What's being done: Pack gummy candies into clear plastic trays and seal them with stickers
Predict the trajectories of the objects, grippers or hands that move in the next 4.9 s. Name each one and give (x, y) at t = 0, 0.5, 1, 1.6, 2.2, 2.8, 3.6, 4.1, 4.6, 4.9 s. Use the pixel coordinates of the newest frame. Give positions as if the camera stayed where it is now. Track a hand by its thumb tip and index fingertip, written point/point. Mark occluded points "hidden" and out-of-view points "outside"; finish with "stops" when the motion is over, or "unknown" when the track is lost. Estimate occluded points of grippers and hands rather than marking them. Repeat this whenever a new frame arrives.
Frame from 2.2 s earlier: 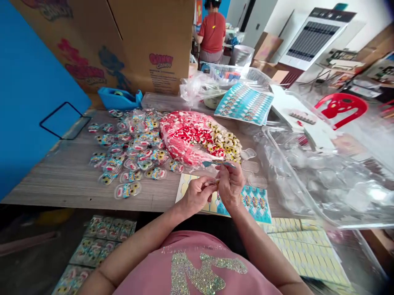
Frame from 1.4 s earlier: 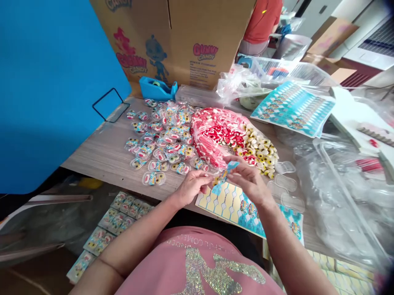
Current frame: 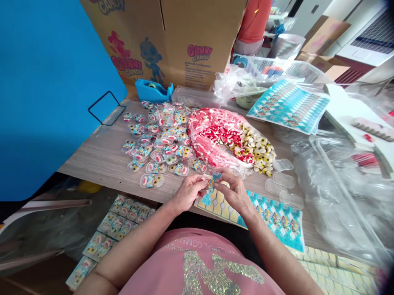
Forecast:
filled clear candy tray: (207, 184) (205, 184) (205, 184) (207, 186) (208, 188) (209, 188) (193, 174) (196, 179) (192, 177) (187, 174)
blue printed sticker strip: (212, 183) (208, 184) (208, 184) (209, 184) (208, 186) (206, 185) (205, 176) (200, 181) (195, 179) (190, 176)
left hand: (211, 181)/(209, 185) (208, 182)/(207, 185) (209, 183)/(206, 188) (210, 187)/(206, 195) (205, 191)/(202, 191) (208, 193)/(206, 185) (196, 176)/(193, 174) (195, 183)/(198, 179) (195, 181)/(196, 176) (187, 178)/(189, 172)
right hand: (215, 184)/(216, 187) (213, 183)/(212, 187) (211, 183)/(210, 187) (214, 187)/(207, 183) (208, 192)/(207, 190) (209, 190)/(207, 194) (210, 185)/(207, 186) (202, 184)/(198, 185) (196, 185)/(192, 179) (188, 180)/(184, 180)

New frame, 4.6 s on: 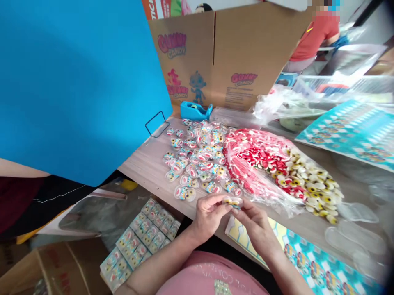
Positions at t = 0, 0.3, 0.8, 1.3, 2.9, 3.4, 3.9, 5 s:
filled clear candy tray: (231, 201) (227, 196) (236, 210) (234, 214) hidden hidden hidden hidden
blue printed sticker strip: (235, 204) (230, 200) (238, 212) (237, 219) hidden hidden hidden hidden
clear plastic candy tray: hidden hidden hidden hidden hidden (372, 212) (348, 202) (296, 216)
left hand: (234, 206)/(235, 200) (225, 200)/(229, 195) (229, 212)/(236, 210) (231, 219)/(234, 214) (172, 145)/(171, 143) (239, 179)/(239, 175) (334, 200)/(322, 189) (298, 214)/(293, 190)
right hand: (235, 210)/(230, 203) (228, 204)/(222, 202) (232, 215)/(229, 212) (232, 222)/(230, 224) unknown

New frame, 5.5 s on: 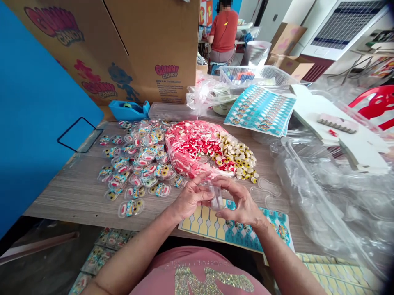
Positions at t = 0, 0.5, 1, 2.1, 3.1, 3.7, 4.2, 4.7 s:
clear plastic candy tray: (214, 197) (208, 193) (209, 196) (210, 192) (204, 189) (191, 195) (203, 206) (207, 205)
clear plastic candy tray: (218, 197) (258, 171) (263, 165) stops
clear plastic candy tray: hidden hidden hidden (214, 193) (208, 191) (240, 197) hidden hidden
left hand: (214, 194)/(212, 172) (211, 194)/(207, 173) (210, 192)/(208, 172) (208, 190)/(209, 180) (204, 188)/(203, 182) (198, 198)/(194, 189) (204, 196)/(204, 192) (206, 201)/(202, 196)
right hand: (217, 214)/(214, 185) (251, 174)/(252, 159) (210, 214)/(207, 178) (210, 212)/(224, 178) (217, 199)/(214, 203) (241, 195)/(235, 189) (212, 197)/(209, 199) (243, 212)/(236, 213)

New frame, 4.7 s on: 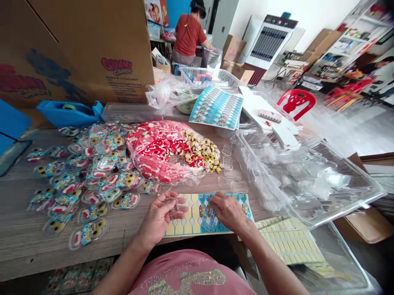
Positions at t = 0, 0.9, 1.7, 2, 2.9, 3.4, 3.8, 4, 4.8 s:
clear plastic candy tray: (180, 204) (181, 190) (178, 195) (176, 197) (169, 199) (162, 194) (160, 192) (164, 192) (164, 201)
yellow gummy eyes candy: hidden (208, 162) (180, 186) (176, 188) (168, 189) (164, 189) (162, 187) (165, 186) (164, 195)
red and white gummy teeth candy: hidden hidden hidden hidden hidden hidden (182, 158) (160, 198) (163, 208)
left hand: (178, 201)/(174, 196) (174, 181)/(180, 180) (175, 189)/(178, 182) (171, 192)/(174, 184) (164, 191)/(168, 184) (154, 193)/(158, 184) (153, 194)/(157, 181) (157, 195)/(160, 179) (160, 199)/(162, 185)
right hand: (214, 202)/(209, 204) (210, 162)/(208, 161) (184, 186)/(176, 180) (185, 185)/(180, 182) (171, 188)/(171, 190) (185, 156)/(184, 159) (182, 155)/(184, 159) (168, 194)/(168, 197) (197, 194)/(192, 197)

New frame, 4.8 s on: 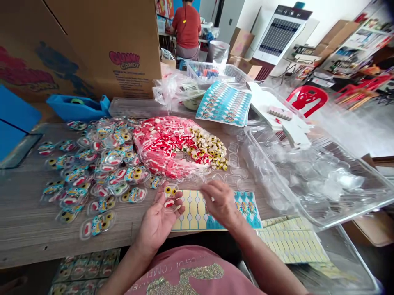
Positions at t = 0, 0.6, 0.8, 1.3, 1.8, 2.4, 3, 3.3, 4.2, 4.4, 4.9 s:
clear plastic candy tray: (170, 197) (176, 200) (176, 198) (171, 201) (180, 202) (185, 208) (183, 208) (185, 208) (183, 211) (185, 210) (190, 214)
yellow gummy eyes candy: (171, 191) (177, 194) (177, 191) (172, 192) (180, 196) (186, 203) (185, 200) (187, 202) (185, 204) (186, 204) (191, 212)
red and white gummy teeth candy: (169, 203) (174, 206) (175, 204) (170, 210) (178, 210) (182, 216) (179, 216) (181, 217) (180, 219) (182, 220) hidden
clear oval plastic lid: (239, 173) (237, 173) (234, 167) (173, 200) (180, 204) (188, 209) (188, 210) (188, 211) (183, 216) (184, 215) (189, 217)
left hand: (166, 194)/(168, 181) (172, 195)/(174, 184) (173, 192)/(176, 181) (163, 191)/(171, 181) (174, 195)/(178, 184) (191, 209)/(188, 190) (190, 206)/(185, 189) (192, 209)/(188, 193) (190, 210)/(188, 196) (190, 210)/(189, 196) (196, 218)/(193, 196)
right hand: (203, 190)/(199, 193) (233, 177)/(231, 180) (235, 170)/(233, 174) (183, 190)/(184, 195) (191, 194)/(184, 183) (218, 213)/(209, 207) (269, 217)/(264, 211) (268, 210)/(261, 205) (258, 200)/(251, 198) (259, 185)/(249, 180) (192, 210)/(193, 214)

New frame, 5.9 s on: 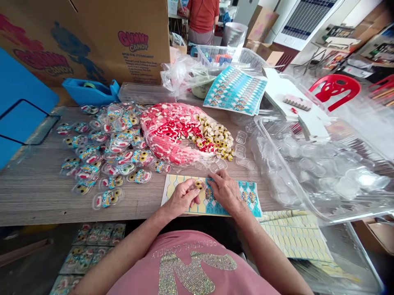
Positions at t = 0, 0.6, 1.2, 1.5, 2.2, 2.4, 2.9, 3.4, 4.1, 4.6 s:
clear plastic candy tray: (196, 188) (196, 185) (198, 184) (197, 181) (205, 185) (204, 184) (197, 178) (202, 180) (182, 178) (172, 183)
yellow gummy eyes candy: (198, 184) (197, 181) (200, 180) (199, 176) (207, 181) (206, 179) (198, 175) (194, 176) (188, 178) (176, 182)
clear oval plastic lid: (196, 188) (196, 184) (198, 183) (197, 180) (205, 184) (204, 183) (197, 178) (202, 179) (182, 177) (172, 182)
blue printed sticker strip: (209, 194) (209, 194) (209, 194) (209, 194) (213, 195) (212, 194) (223, 194) (205, 149) (209, 157) (181, 179)
left hand: (202, 189)/(203, 189) (200, 185)/(203, 184) (204, 184)/(205, 183) (203, 182)/(204, 181) (210, 187)/(210, 185) (209, 186)/(209, 183) (203, 179)/(201, 177) (213, 187)/(214, 184) (181, 177)/(183, 180) (174, 177)/(175, 180)
right hand: (210, 180)/(208, 178) (211, 181)/(208, 178) (212, 181)/(208, 183) (214, 178)/(210, 181) (221, 189)/(215, 183) (218, 189)/(209, 188) (230, 187)/(229, 188) (204, 178)/(219, 150) (213, 159)/(215, 150) (178, 173)/(178, 176)

